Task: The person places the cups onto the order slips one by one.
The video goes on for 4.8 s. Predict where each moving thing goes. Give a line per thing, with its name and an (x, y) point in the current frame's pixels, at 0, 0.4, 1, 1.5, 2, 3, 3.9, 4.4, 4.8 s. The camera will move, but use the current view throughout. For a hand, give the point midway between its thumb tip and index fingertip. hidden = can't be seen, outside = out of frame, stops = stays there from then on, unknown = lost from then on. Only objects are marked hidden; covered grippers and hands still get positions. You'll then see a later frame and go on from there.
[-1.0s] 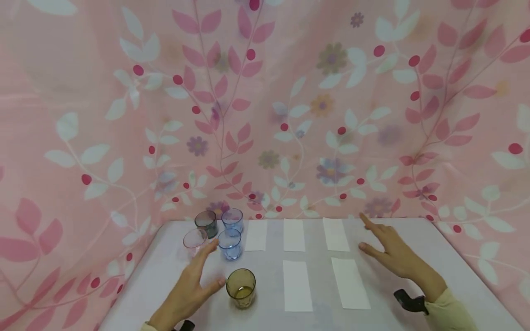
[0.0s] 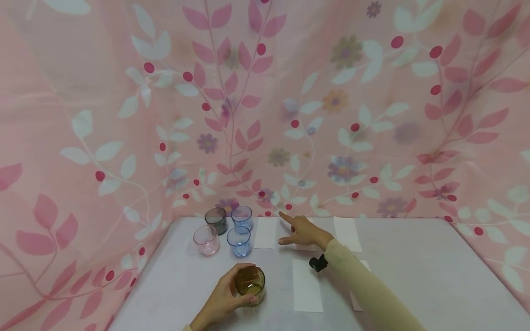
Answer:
amber glass cup: (251, 285) (251, 285) (250, 284) (250, 284) (250, 284) (244, 250) (244, 211) (250, 208) (257, 211)
left hand: (253, 283) (253, 283) (253, 283) (253, 283) (253, 283) (245, 247) (245, 207) (253, 204) (261, 209)

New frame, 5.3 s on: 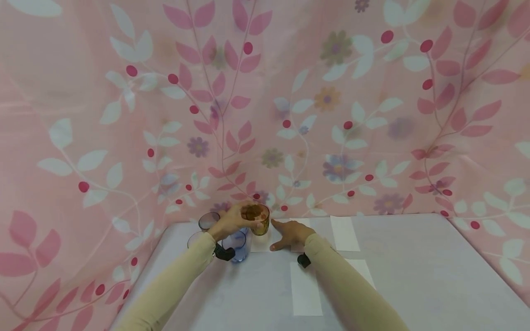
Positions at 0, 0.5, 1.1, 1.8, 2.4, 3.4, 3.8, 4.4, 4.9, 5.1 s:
left hand: (259, 215) (262, 218) (265, 221) (265, 220) (262, 220) (261, 219) (260, 216) (244, 225) (236, 239) (235, 243)

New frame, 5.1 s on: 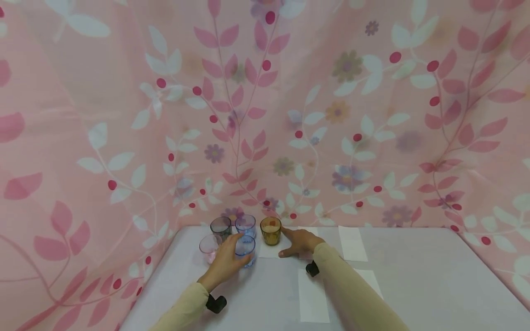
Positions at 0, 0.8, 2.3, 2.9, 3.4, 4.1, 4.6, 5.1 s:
blue glass cup: (245, 251) (245, 251) (244, 250) (244, 250) (245, 250) (245, 250) (249, 246) (261, 236)
left hand: (246, 245) (243, 246) (245, 250) (245, 250) (242, 249) (242, 249) (246, 246) (257, 235)

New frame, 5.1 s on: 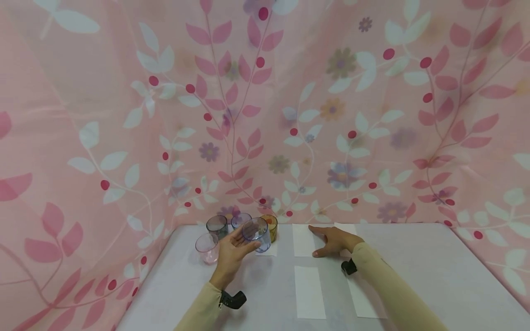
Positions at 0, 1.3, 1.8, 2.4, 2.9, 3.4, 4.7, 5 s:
blue glass cup: (257, 234) (296, 220) (301, 225) (302, 229) stops
left hand: (252, 233) (296, 217) (300, 221) (302, 225) (302, 228) (301, 227) (300, 229) (296, 230)

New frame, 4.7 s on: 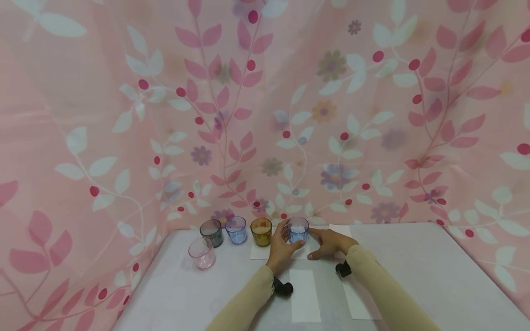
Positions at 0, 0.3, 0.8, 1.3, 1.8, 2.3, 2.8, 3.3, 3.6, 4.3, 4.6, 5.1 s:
pink glass cup: (202, 254) (202, 254) (202, 254) (202, 254) (202, 254) (202, 254) (201, 253) (201, 253) (202, 254) (202, 254) (202, 254) (192, 250)
left hand: (295, 231) (291, 232) (282, 233) (233, 231) (193, 238) (195, 245) (198, 248) (202, 249) (202, 249) (202, 250) (203, 250) (191, 244)
right hand: (307, 245) (306, 245) (306, 244) (307, 242) (306, 238) (307, 235) (330, 235) (352, 240) stops

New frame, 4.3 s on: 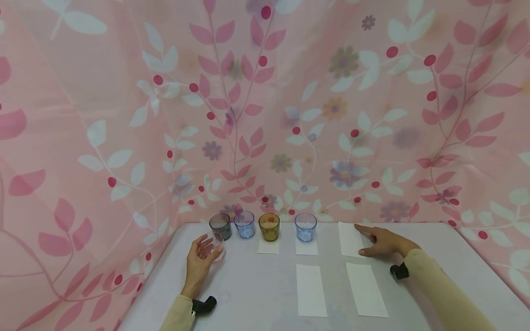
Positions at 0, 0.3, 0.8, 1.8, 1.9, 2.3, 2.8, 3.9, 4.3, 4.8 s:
pink glass cup: (211, 246) (211, 246) (202, 242) (241, 223) (247, 221) (263, 220) (287, 222) (341, 231) (345, 235) (348, 236)
left hand: (211, 243) (212, 243) (201, 237) (243, 221) (249, 219) (264, 218) (292, 221) (344, 228) (348, 232) (351, 231)

